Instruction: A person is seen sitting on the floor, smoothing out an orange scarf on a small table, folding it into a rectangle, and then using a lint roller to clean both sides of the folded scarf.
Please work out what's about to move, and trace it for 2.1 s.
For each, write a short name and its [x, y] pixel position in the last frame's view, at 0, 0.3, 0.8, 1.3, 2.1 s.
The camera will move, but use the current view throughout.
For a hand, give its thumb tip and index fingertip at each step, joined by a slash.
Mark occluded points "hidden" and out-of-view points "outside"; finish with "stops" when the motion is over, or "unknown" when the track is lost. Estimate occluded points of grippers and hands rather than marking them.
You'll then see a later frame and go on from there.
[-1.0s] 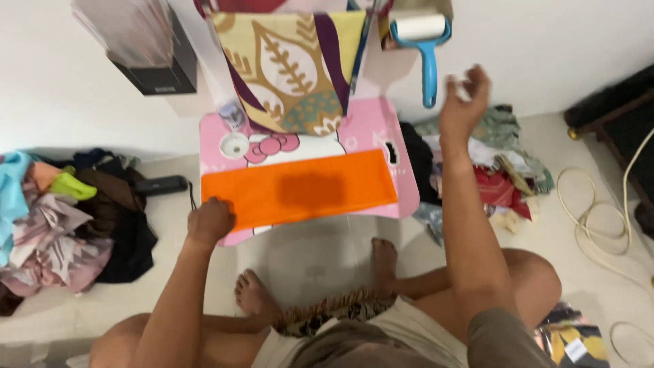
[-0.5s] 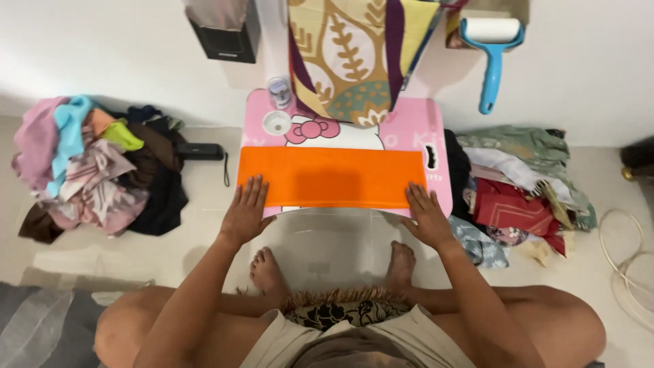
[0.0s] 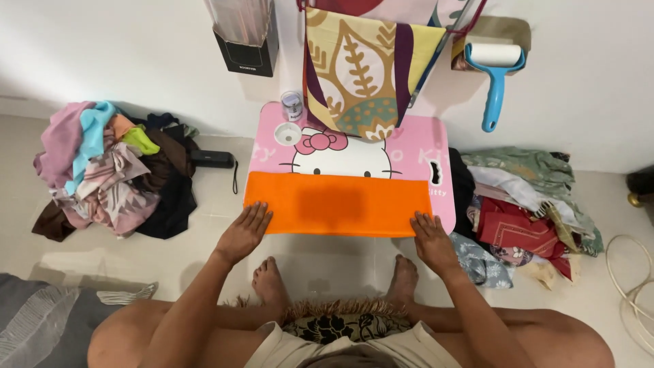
folded orange scarf: [337, 205] [339, 200] [336, 194] [335, 200] [333, 181]
left hand: [259, 229]/[271, 212] [255, 220]/[267, 208] [241, 202]/[249, 191] [228, 162]/[222, 169] [270, 161]/[271, 151]
right hand: [415, 234]/[411, 218] [425, 229]/[417, 215] [432, 213]/[431, 204] [452, 184]/[456, 175] [396, 168]/[402, 156]

